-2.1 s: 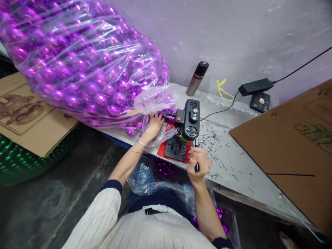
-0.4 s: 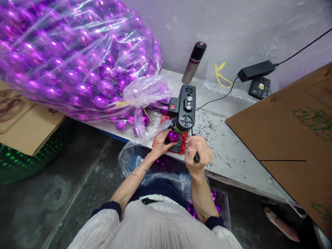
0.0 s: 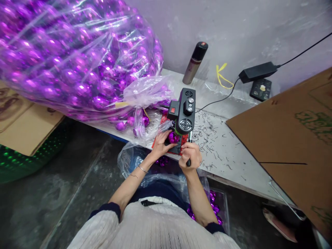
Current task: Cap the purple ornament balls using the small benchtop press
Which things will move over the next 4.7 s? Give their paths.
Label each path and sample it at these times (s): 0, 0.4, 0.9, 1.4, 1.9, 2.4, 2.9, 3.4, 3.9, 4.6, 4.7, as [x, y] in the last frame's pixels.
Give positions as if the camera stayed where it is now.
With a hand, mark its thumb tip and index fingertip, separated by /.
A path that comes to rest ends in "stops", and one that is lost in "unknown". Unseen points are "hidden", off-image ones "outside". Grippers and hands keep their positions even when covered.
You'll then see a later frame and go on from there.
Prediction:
press lever with black grip: [189, 160] [188, 161] [184, 161] [195, 159] [193, 159] [197, 158] [197, 158] [197, 159] [195, 160] [188, 161] [188, 161]
purple ornament ball: [173, 138] [173, 138] [173, 138] [171, 160] hidden hidden hidden hidden hidden hidden hidden
purple ornament ball: [145, 121] [145, 121] [145, 121] [145, 121] [142, 116] [155, 132] [170, 137] [173, 138] stops
left hand: [177, 144]/[173, 131] [177, 144]/[172, 131] [177, 144]/[173, 131] [173, 169]/[170, 151] [146, 123]/[150, 116] [153, 131]/[154, 127] [173, 143]/[167, 130] [175, 146]/[171, 132] stops
right hand: [185, 151]/[180, 153] [185, 152]/[180, 154] [182, 152]/[178, 154] [191, 145]/[184, 151] [189, 147]/[183, 154] [192, 144]/[185, 151] [192, 144]/[186, 151] [191, 144]/[185, 151] [190, 147]/[184, 151] [185, 152]/[179, 152] [185, 153]/[179, 153]

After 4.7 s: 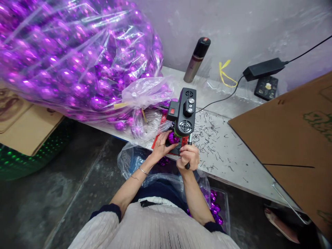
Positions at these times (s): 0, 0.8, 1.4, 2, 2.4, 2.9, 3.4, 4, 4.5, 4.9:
press lever with black grip: [188, 163] [202, 159] [192, 162] [197, 161] [200, 158] [198, 160] [193, 163] [188, 164] [185, 163] [198, 162]
purple ornament ball: hidden hidden [161, 112] [159, 124] [170, 135] [174, 139] [174, 138] [174, 138] [174, 138] [170, 153]
left hand: [177, 145]/[172, 132] [176, 147]/[171, 133] [161, 111]/[161, 108] [159, 123]/[159, 117] [173, 141]/[167, 131] [177, 146]/[173, 133] [177, 144]/[172, 131] [177, 144]/[172, 133] [177, 144]/[173, 132] [174, 163]/[170, 147]
right hand: [185, 155]/[179, 154] [195, 146]/[186, 152] [190, 150]/[183, 156] [193, 146]/[186, 152] [194, 143]/[188, 149] [194, 146]/[186, 151] [189, 151]/[183, 153] [185, 156]/[179, 155] [184, 154]/[177, 155] [193, 147]/[186, 154]

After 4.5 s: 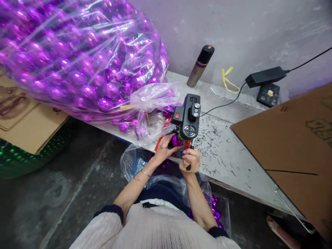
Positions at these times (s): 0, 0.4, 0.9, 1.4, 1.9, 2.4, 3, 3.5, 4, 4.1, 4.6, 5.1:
press lever with black grip: [188, 166] [203, 165] [197, 166] [195, 166] [206, 161] [205, 164] [204, 165] [192, 167] [192, 167] [192, 168] [191, 168] [205, 165]
purple ornament ball: [177, 141] [173, 156] hidden hidden hidden hidden hidden hidden hidden hidden hidden hidden
purple ornament ball: hidden hidden [167, 114] [166, 120] [164, 128] [166, 140] [177, 140] stops
left hand: [180, 147]/[176, 135] [176, 166]/[172, 149] [165, 112]/[165, 112] unknown
right hand: [187, 157]/[181, 159] [198, 151]/[191, 158] [194, 154]/[187, 159] [193, 153]/[186, 159] [200, 147]/[193, 154] [200, 148]/[192, 155] [199, 149]/[191, 154] [189, 156]/[183, 157] [189, 158]/[183, 158] [189, 158]/[183, 158] [189, 158]/[183, 158] [198, 150]/[191, 157]

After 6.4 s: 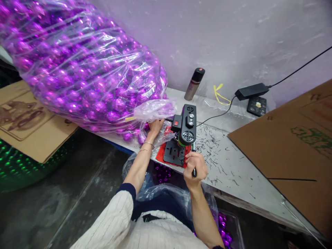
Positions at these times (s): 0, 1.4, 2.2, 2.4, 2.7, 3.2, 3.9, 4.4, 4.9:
press lever with black grip: [194, 171] [197, 170] [203, 168] [202, 168] [201, 169] [193, 173] [191, 173] [187, 171] [201, 168]
purple ornament ball: hidden [165, 149] [175, 149] [175, 150] [176, 150] [177, 150] [177, 149] [177, 150] [173, 158]
left hand: [163, 119]/[161, 121] [169, 152]/[162, 142] [178, 155]/[175, 143] [178, 156]/[175, 143] [180, 156]/[177, 143] [181, 157]/[177, 143] [180, 157]/[177, 143] [179, 156]/[177, 143] [177, 168]/[172, 151]
right hand: [191, 159]/[185, 164] [193, 157]/[186, 162] [196, 153]/[191, 159] [196, 154]/[190, 159] [195, 155]/[190, 160] [189, 162]/[184, 164] [189, 164]/[183, 164] [187, 164]/[182, 165] [196, 154]/[189, 160]

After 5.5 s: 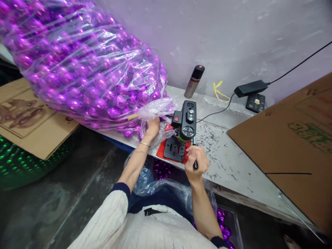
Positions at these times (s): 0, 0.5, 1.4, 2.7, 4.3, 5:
purple ornament ball: hidden [162, 129] [173, 145] [177, 146] [174, 162] hidden
left hand: [158, 121]/[159, 118] [165, 131]/[161, 123] [177, 151]/[171, 140] [180, 151]/[175, 139] [177, 171]/[173, 153] unknown

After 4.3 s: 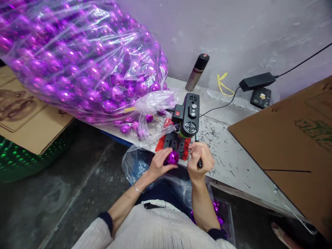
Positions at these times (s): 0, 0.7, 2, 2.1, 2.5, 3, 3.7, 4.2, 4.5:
press lever with black grip: [199, 162] [195, 162] [196, 163] [195, 164] [192, 165] [191, 165] [193, 165] [196, 162] [195, 162]
purple ornament ball: hidden hidden [177, 139] [177, 140] [177, 140] [178, 140] [177, 143] [173, 176] hidden
right hand: [196, 148]/[189, 154] [192, 151]/[186, 157] [192, 151]/[186, 156] [192, 152]/[186, 155] [189, 155]/[183, 156] [189, 156]/[183, 157] [193, 152]/[186, 156] stops

